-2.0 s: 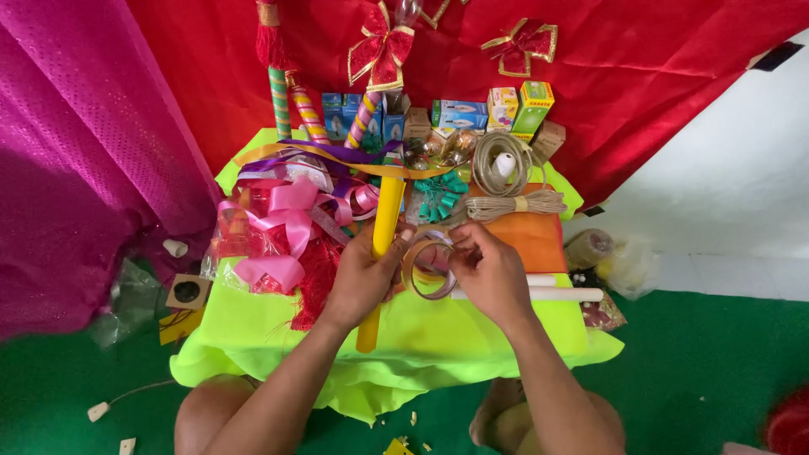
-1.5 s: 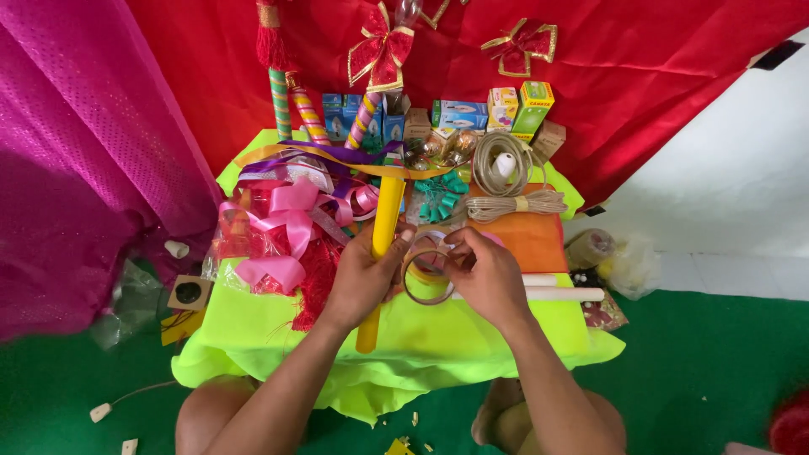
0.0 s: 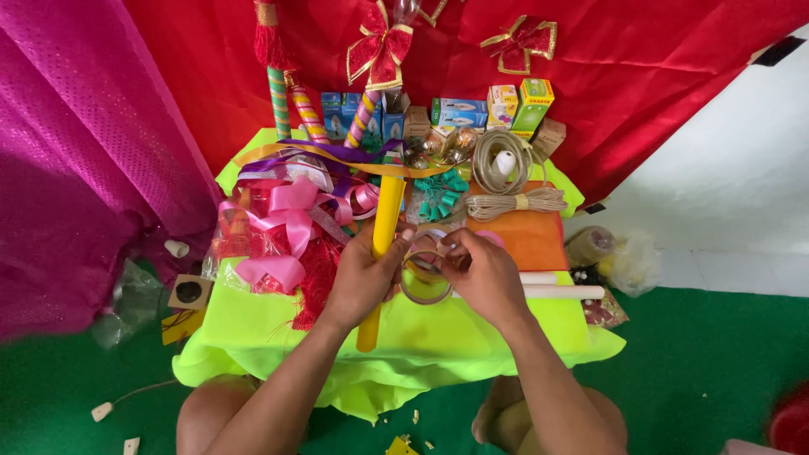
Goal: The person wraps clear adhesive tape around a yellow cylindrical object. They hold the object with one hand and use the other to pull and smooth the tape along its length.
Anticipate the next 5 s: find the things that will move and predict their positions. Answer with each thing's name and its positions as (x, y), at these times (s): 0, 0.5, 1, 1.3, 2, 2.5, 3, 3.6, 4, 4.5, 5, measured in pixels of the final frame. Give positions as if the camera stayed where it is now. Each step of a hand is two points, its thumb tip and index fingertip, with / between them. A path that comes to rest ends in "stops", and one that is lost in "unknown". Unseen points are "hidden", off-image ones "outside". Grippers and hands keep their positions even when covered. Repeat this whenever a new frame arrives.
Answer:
yellow cylindrical tube: (379, 262) (383, 263) (403, 269) (411, 269) (422, 275) (427, 280) (419, 254) (410, 260) (409, 260) (411, 259) (413, 271)
left hand: (411, 234)/(412, 232) (415, 234)/(415, 233) (431, 249)/(428, 233) (440, 264)/(430, 226) (439, 255)/(442, 237) (447, 273)/(444, 239) (439, 257)/(435, 232) (440, 265)/(426, 241) (438, 268)/(431, 245) (434, 271)/(431, 250) (431, 280)/(433, 257)
right hand: (435, 266)/(443, 249) (441, 260)/(447, 242) (427, 258)/(447, 212) (422, 262)/(451, 212) (434, 256)/(464, 211) (439, 256)/(466, 211) (452, 235)/(466, 208) (452, 240)/(454, 221) (453, 244)/(455, 216) (450, 237)/(448, 218) (432, 242)/(425, 234)

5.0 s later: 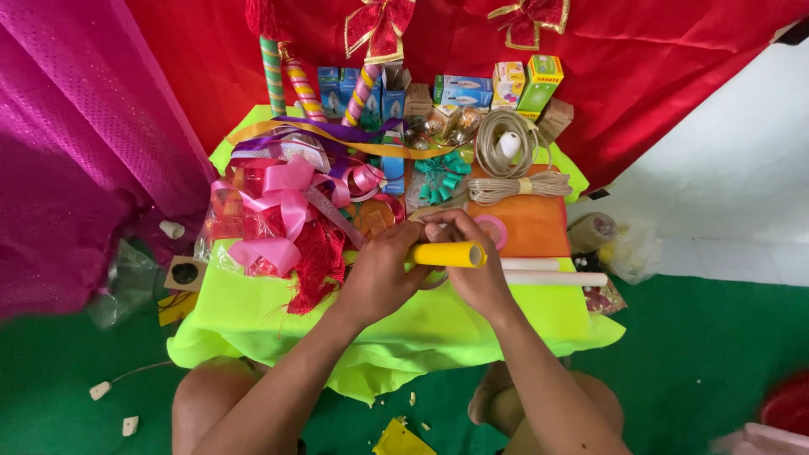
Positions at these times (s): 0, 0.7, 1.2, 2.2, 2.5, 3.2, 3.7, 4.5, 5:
yellow cylindrical tube: (411, 255) (395, 246) (403, 247) (404, 221) (402, 208) (400, 212) (407, 209) (404, 207) (407, 213)
left hand: (429, 265)/(431, 241) (416, 250)/(427, 225) (418, 242)/(438, 233) (366, 201)/(353, 152) (401, 204)/(413, 195) (402, 214)/(413, 186) (405, 213)/(407, 184) (406, 212)/(408, 184) (411, 219)/(411, 179)
right hand: (430, 225)/(424, 218) (457, 224)/(459, 199) (436, 251)/(430, 213) (434, 271)/(446, 193) (423, 263)/(458, 187) (439, 254)/(449, 195) (437, 252)/(454, 199) (429, 250)/(452, 205) (431, 252)/(449, 202)

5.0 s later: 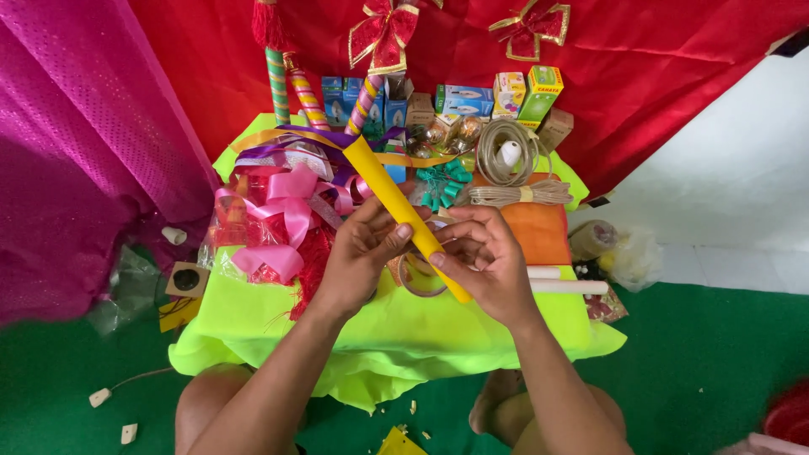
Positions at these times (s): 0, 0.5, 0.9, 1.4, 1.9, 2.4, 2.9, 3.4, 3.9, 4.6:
yellow cylindrical tube: (408, 221) (401, 220) (395, 219) (413, 252) (415, 260) (418, 255) stops
left hand: (413, 227)/(412, 187) (403, 216)/(398, 188) (408, 219)/(398, 184) (422, 236)/(419, 201) (430, 245)/(429, 209) (433, 248)/(429, 209) (437, 252)/(433, 212) (438, 261)/(435, 210) (437, 260)/(433, 203) (429, 261)/(432, 201)
right hand: (432, 260)/(450, 210) (423, 253)/(434, 230) (415, 260)/(430, 232) (443, 246)/(441, 238) (442, 265)/(440, 253) (435, 263)/(436, 251) (433, 263)/(437, 251) (431, 263)/(436, 249) (439, 257)/(435, 244) (435, 259)/(437, 235)

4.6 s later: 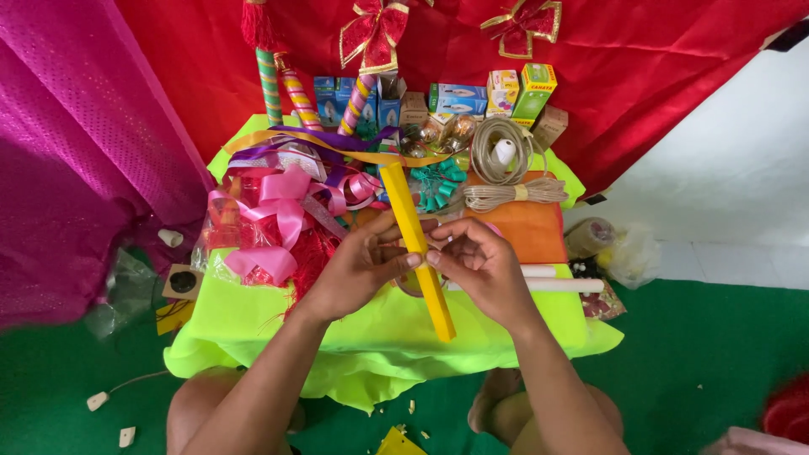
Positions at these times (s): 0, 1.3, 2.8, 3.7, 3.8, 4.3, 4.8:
yellow cylindrical tube: (417, 252) (424, 265) (422, 269) (408, 262) (407, 264) (394, 207) (420, 199)
left hand: (423, 260)/(426, 199) (424, 272)/(424, 197) (425, 273)/(426, 206) (364, 205)/(350, 164) (358, 206)/(348, 170) (321, 182)/(312, 183) (341, 187)/(330, 172)
right hand: (429, 258)/(431, 233) (428, 258)/(434, 226) (429, 266)/(434, 230) (406, 279)/(416, 279) (405, 282)/(417, 281) (463, 222)/(462, 203) (499, 205)/(503, 187)

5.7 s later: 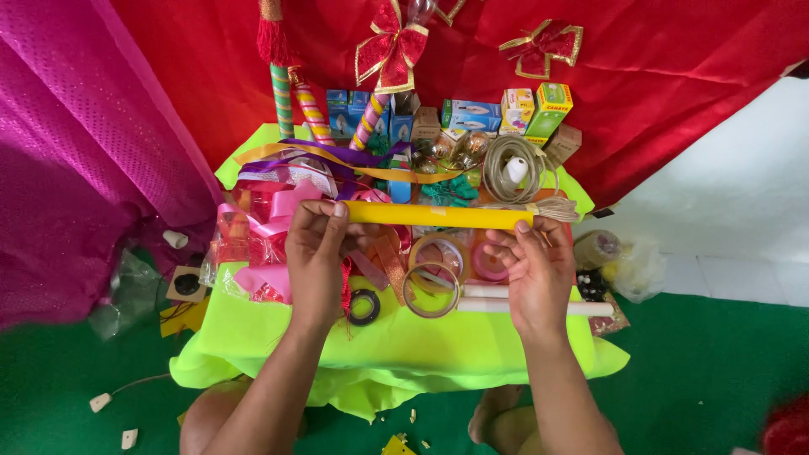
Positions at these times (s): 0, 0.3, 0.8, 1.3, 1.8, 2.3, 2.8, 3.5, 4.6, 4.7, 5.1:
yellow cylindrical tube: (436, 216) (435, 216) (399, 217) (362, 219) (343, 229) (354, 238) (409, 267) (396, 257) (397, 270) (388, 267) (386, 263)
thin roll of adhesive tape: (431, 289) (431, 289) (431, 289) (431, 289) (431, 289) (431, 289) (448, 270) (434, 264) (431, 272) (428, 272) (421, 275)
left hand: (340, 208)/(339, 214) (336, 206)/(340, 217) (381, 222)/(373, 206) (371, 219)/(361, 201) (334, 222)/(344, 208) (355, 211)/(382, 213) (446, 278)/(436, 269) (432, 261)/(428, 246) (421, 278)/(416, 261) (419, 275)/(410, 262) (426, 274)/(404, 261)
right hand: (520, 226)/(526, 225) (528, 223)/(525, 227) (494, 239)/(496, 242) (464, 250)/(464, 253) (512, 226)/(514, 228) (439, 266)/(454, 244) (438, 263)/(452, 238) (440, 270)/(449, 240) (447, 266)/(443, 267) stops

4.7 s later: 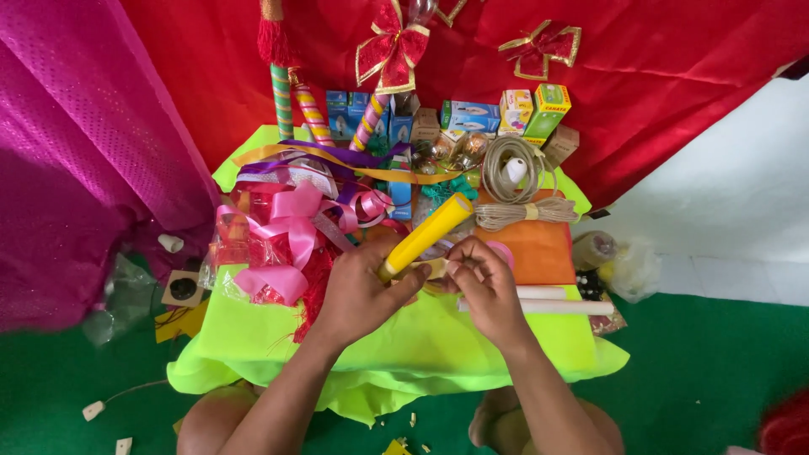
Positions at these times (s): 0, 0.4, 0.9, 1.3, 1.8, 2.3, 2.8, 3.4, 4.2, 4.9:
yellow cylindrical tube: (391, 267) (389, 263) (384, 261) (377, 256) (389, 273) (385, 263) (392, 266) (392, 266) (396, 272) (399, 268)
thin roll of adhesive tape: (430, 272) (423, 275) (418, 272) (420, 264) (437, 278) (424, 265) (420, 250) (422, 250) (426, 260) (430, 265)
left hand: (422, 275)/(413, 262) (429, 274)/(406, 261) (429, 274)/(403, 267) (432, 261)/(415, 255) (433, 278)/(430, 275) (426, 261)/(419, 254) (433, 262)/(422, 252) (435, 264)/(428, 257) (434, 274)/(432, 261) (426, 269)/(421, 246)
right hand: (450, 266)/(448, 266) (450, 268)/(447, 271) (448, 267)/(444, 267) (440, 276)/(441, 252) (451, 269)/(449, 264) (423, 273)/(427, 245) (433, 272)/(443, 259) (439, 271)/(442, 260) (440, 269)/(446, 265) (447, 263)/(453, 259)

